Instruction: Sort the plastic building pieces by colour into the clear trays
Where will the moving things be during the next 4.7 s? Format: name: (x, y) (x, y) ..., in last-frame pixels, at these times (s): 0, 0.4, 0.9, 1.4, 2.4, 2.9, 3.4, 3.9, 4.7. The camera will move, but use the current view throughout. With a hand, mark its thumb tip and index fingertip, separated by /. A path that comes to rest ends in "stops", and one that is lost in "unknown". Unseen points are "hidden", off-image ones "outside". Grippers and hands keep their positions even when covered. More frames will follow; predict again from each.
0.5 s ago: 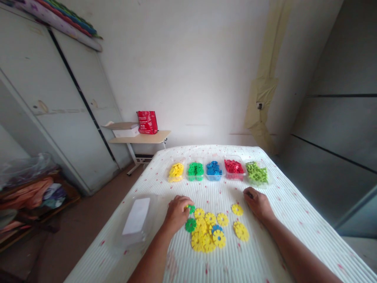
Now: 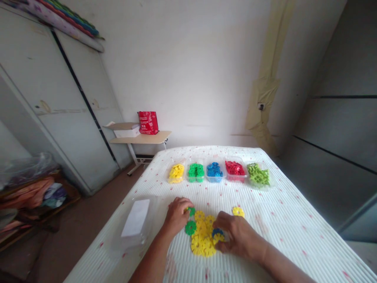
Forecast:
left hand: (185, 212)/(194, 208) (185, 213)/(194, 208) (185, 212)/(195, 208) (185, 213)/(195, 208) (184, 210)/(189, 207) (197, 219)/(199, 214) (194, 223)/(201, 219) (192, 232)/(199, 227) (191, 240)/(197, 229)
right hand: (220, 246)/(216, 234) (223, 245)/(218, 235) (231, 217)/(225, 214) (227, 226)/(222, 218) (220, 183)/(217, 184) (246, 194)/(244, 195) stops

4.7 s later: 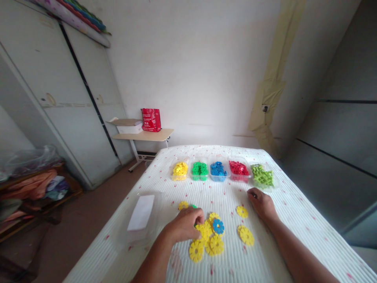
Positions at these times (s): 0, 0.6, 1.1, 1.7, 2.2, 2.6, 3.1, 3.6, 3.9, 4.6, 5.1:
blue snowflake disc: (219, 226) (219, 226) (219, 226) (219, 226) (219, 226) (219, 226) (219, 226) (219, 226) (219, 226) (221, 224) (224, 220)
bunch of yellow snowflake discs: (204, 230) (203, 232) (200, 226) (180, 173) hidden hidden hidden hidden hidden hidden hidden
left hand: (196, 235)/(201, 226) (197, 237)/(203, 228) (199, 228)/(201, 218) (181, 173)/(180, 169) unknown
right hand: (250, 195)/(247, 195) (250, 195)/(247, 195) (250, 195)/(247, 195) (249, 195)/(247, 196) (250, 195)/(247, 196) (250, 195)/(247, 196) (250, 195)/(247, 196) (250, 196)/(247, 196) (235, 206)/(230, 202) (222, 236)/(217, 223) (225, 225)/(226, 224)

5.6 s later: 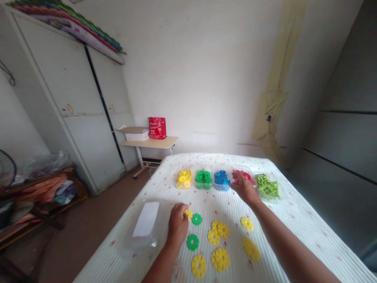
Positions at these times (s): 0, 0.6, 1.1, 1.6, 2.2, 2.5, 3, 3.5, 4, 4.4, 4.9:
green snowflake disc: (197, 219) (197, 219) (197, 219) (197, 219) (197, 219) (197, 219) (196, 219) (204, 192) hidden hidden hidden
small stack of yellow discs: (220, 229) (220, 229) (224, 229) (209, 211) hidden hidden hidden hidden hidden hidden hidden
left hand: (183, 215)/(190, 208) (187, 215)/(193, 207) (221, 230)/(216, 226) (207, 214)/(208, 211) (186, 192)/(189, 189) (184, 211)/(188, 210) (179, 209)/(183, 207) (180, 210)/(184, 208) (189, 214)/(193, 211) (214, 241)/(216, 232) (208, 239)/(216, 236)
right hand: (231, 185)/(229, 179) (241, 208)/(238, 210) (251, 210)/(249, 213) (251, 210)/(249, 214) (251, 210)/(249, 213) (251, 210)/(248, 213) (199, 222)/(199, 217) (210, 193)/(206, 191) (245, 198)/(243, 199) (264, 206)/(262, 207) (263, 207)/(261, 207)

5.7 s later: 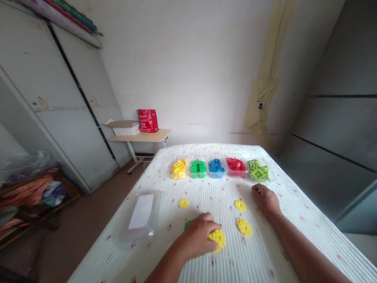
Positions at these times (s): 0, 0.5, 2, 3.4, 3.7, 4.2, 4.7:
yellow snowflake disc: (183, 203) (183, 203) (183, 203) (183, 203) (184, 203) (202, 203) (243, 205)
left hand: (215, 246)/(222, 232) (213, 243)/(222, 238) (174, 204)/(180, 198) (177, 204)/(181, 198) (182, 205)/(184, 201) (198, 204)/(206, 197) (240, 207)/(244, 203)
right hand: (255, 190)/(253, 191) (255, 191)/(252, 191) (240, 194)/(237, 196) (209, 168)/(207, 165) (241, 181)/(240, 184) (258, 191)/(257, 193) (259, 191)/(257, 193)

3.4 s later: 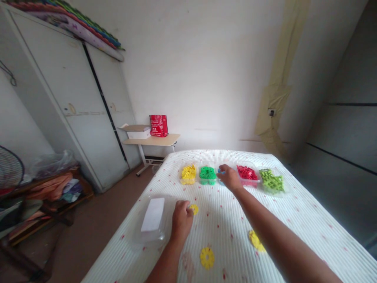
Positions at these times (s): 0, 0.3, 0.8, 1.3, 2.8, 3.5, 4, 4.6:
yellow snowflake disc: (194, 209) (195, 209) (214, 211) (256, 217) hidden hidden hidden hidden
pair of yellow snowflake discs: (256, 241) (256, 241) (256, 241) (256, 241) (256, 241) (246, 235) hidden hidden
left hand: (187, 209)/(190, 203) (192, 211)/(194, 207) (209, 212)/(217, 204) (253, 218)/(257, 215) (195, 212)/(200, 212) (194, 210)/(199, 209) (191, 209)/(196, 206) (192, 208)/(197, 206)
right hand: (219, 175)/(218, 172) (254, 190)/(252, 193) (273, 202)/(271, 205) (273, 203)/(271, 204) (265, 213)/(263, 216) (253, 239)/(245, 235) (201, 177)/(201, 173) (213, 272)/(207, 257)

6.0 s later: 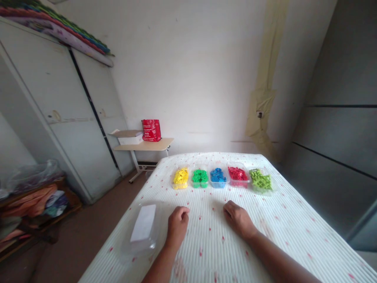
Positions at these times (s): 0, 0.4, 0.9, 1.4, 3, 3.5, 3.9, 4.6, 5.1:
clear tray of yellow pieces: (181, 178) (181, 178) (181, 178) (181, 178) hidden hidden (204, 229) stops
clear lid with label: (144, 223) (144, 223) (144, 223) (144, 223) (144, 223) (145, 217) (152, 216) (210, 222) (206, 228)
left hand: (184, 215)/(189, 212) (185, 215)/(190, 213) (185, 215)/(190, 214) (182, 212)/(188, 211) (150, 239)/(145, 219) (150, 234)/(145, 219) (149, 220)/(154, 205) (184, 218)/(184, 215) (189, 210)/(188, 206)
right hand: (227, 211)/(225, 216) (226, 210)/(225, 216) (226, 210)/(225, 216) (207, 204)/(200, 195) unknown

